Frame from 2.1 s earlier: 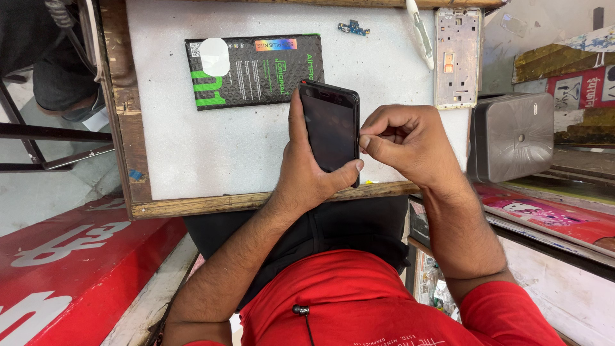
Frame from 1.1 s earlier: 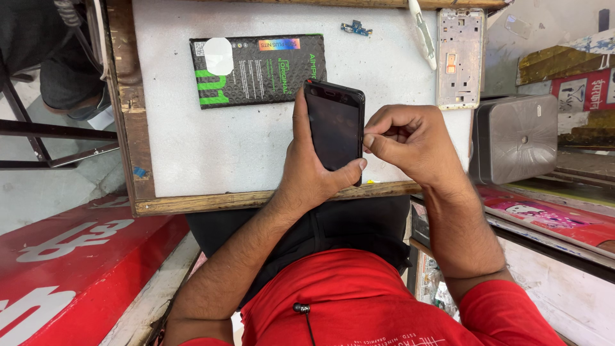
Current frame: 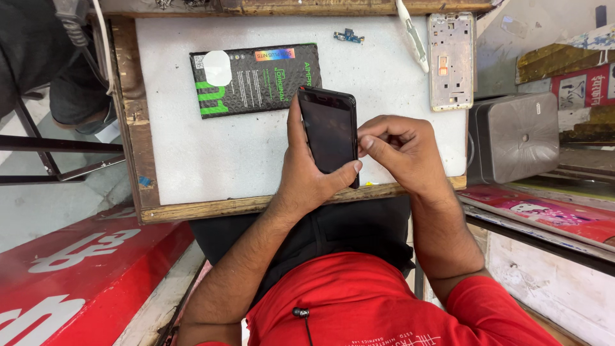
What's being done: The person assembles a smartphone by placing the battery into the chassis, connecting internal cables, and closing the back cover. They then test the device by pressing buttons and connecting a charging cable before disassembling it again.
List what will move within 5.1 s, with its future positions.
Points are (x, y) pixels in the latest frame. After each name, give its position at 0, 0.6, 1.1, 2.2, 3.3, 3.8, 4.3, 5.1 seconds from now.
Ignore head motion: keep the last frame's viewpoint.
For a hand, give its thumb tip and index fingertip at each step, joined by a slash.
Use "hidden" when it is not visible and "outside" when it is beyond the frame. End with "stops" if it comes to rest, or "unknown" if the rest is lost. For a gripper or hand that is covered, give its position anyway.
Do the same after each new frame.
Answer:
black smartphone: (329, 133) (328, 133) (328, 134) (330, 134) (368, 122) (388, 110) (402, 111) (429, 99)
white charging cable: (107, 54) (107, 54) (107, 54) (107, 54) (107, 54) (77, 31) (104, 126) (126, 138)
left hand: (356, 166)/(297, 95) (355, 165)/(295, 96) (356, 166)/(294, 97) (357, 166)/(297, 97) (126, 88)/(82, 64) (95, 89)/(86, 84) (125, 221)/(131, 227) (215, 248)/(209, 244)
right hand: (365, 142)/(360, 138) (362, 140)/(360, 140) (362, 141)/(360, 141) (363, 140)/(363, 140) (392, 109)/(370, 104) (421, 103)/(373, 93) (423, 117)/(381, 92) (441, 118)/(408, 79)

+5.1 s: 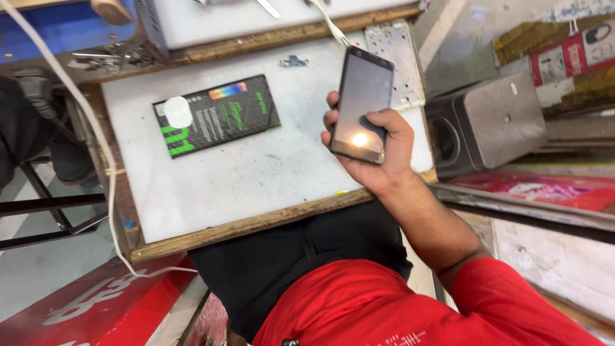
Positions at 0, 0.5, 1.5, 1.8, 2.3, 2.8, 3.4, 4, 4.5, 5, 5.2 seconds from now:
black smartphone: (362, 105) (348, 109) (319, 125) (319, 123) (341, 118) (353, 125) (353, 132) (342, 132) (315, 132) (317, 137) (318, 137)
white charging cable: (112, 183) (140, 278) (57, 257) (55, 261) (59, 259) (83, 242) (79, 241) (72, 243) (69, 242) (79, 231) (77, 229)
left hand: (213, 275)/(207, 272) (153, 308)/(146, 306) (302, 187)/(296, 174) (302, 186)/(298, 175) (301, 185)/(298, 176) (312, 189)/(305, 172) (310, 195)/(314, 188) (312, 194)/(314, 189) (296, 174)/(296, 167) (301, 175)/(300, 171) (301, 176)/(300, 168)
right hand: (374, 120)/(342, 90) (360, 118)/(329, 89) (330, 125)/(296, 102) (330, 123)/(301, 100) (346, 128)/(323, 99) (350, 139)/(330, 105) (341, 157)/(319, 119) (335, 156)/(306, 129) (319, 149)/(314, 127) stops

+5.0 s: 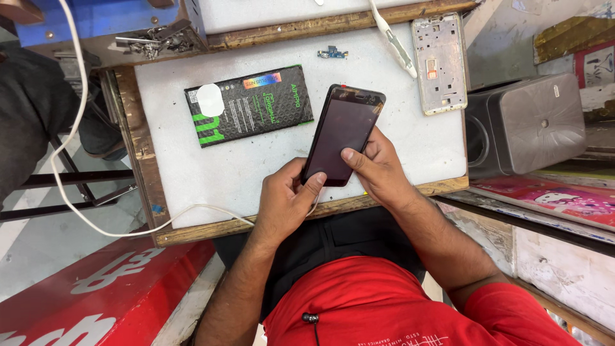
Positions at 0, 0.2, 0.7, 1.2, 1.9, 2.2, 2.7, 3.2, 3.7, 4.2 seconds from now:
black smartphone: (343, 136) (343, 136) (343, 140) (342, 139) (340, 133) (358, 128) (363, 128) (343, 139) (313, 136) (315, 136)
white charging cable: (106, 233) (105, 233) (105, 230) (104, 230) (104, 227) (115, 227) (125, 220) (127, 221) (113, 228) (110, 227)
left hand: (323, 175)/(322, 170) (324, 176)/(322, 167) (328, 181)/(324, 167) (331, 182)/(326, 165) (324, 167)/(311, 157) (346, 167)/(330, 155) (340, 169)/(328, 153) (320, 157)/(313, 140) (291, 152)/(292, 142) (294, 148)/(294, 141)
right hand: (347, 151)/(340, 126) (347, 151)/(340, 126) (349, 150)/(341, 130) (346, 146)/(336, 121) (344, 148)/(338, 114) (348, 155)/(349, 122) (343, 154)/(356, 118) (334, 157)/(342, 123) (330, 156)/(317, 147) (330, 155)/(319, 149)

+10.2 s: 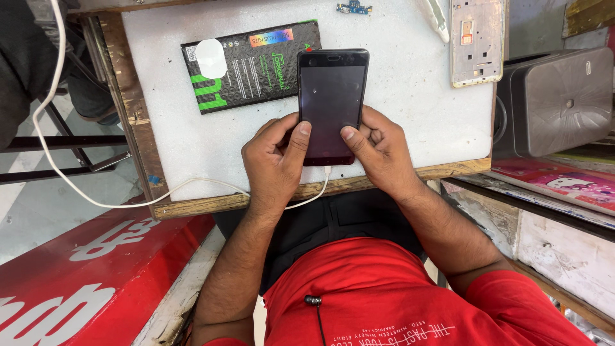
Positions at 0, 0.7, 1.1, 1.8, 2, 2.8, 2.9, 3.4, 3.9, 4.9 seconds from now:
black smartphone: (331, 108) (353, 92) (376, 84) (373, 86) (363, 90) (303, 105) (301, 105) (295, 107) (320, 119) (351, 125)
white charging cable: (100, 205) (104, 202) (105, 204) (86, 203) (109, 205) (98, 206) stops
left hand: (307, 126)/(305, 116) (316, 150)/(300, 126) (336, 153)/(323, 135) (344, 164)/(334, 152) (366, 219)/(351, 198) (330, 122)/(276, 75) (330, 121)/(274, 76) (331, 128)/(263, 84) (347, 152)/(283, 84) (354, 168)/(320, 81)
right hand: (346, 129)/(336, 116) (363, 117)/(350, 105) (377, 108)/(374, 92) (378, 105)/(370, 93) (368, 113)/(362, 95) (353, 172)/(340, 138) (353, 168)/(342, 135) (351, 166)/(341, 138) (362, 147)/(349, 124) (388, 149)/(375, 97)

